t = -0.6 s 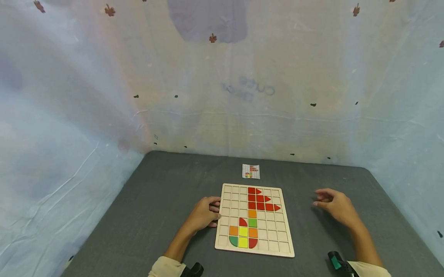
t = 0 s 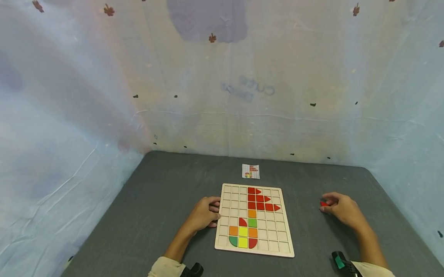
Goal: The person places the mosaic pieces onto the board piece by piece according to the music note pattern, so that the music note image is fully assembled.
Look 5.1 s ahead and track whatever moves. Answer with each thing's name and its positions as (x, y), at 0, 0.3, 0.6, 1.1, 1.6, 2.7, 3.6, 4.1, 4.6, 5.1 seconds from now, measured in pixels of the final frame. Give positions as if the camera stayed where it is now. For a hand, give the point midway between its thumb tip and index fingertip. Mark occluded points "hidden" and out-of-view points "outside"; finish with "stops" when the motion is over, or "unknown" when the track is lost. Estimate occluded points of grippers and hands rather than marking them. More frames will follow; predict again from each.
red quarter-circle mosaic piece: (324, 205) (323, 205) (322, 205) (320, 205) (312, 202) (273, 205) (250, 215) (238, 219) (235, 221) (234, 221)
right hand: (321, 204) (320, 205) (320, 205) (320, 207) (310, 204) (270, 207) (247, 216) (236, 221) (232, 223) (230, 222)

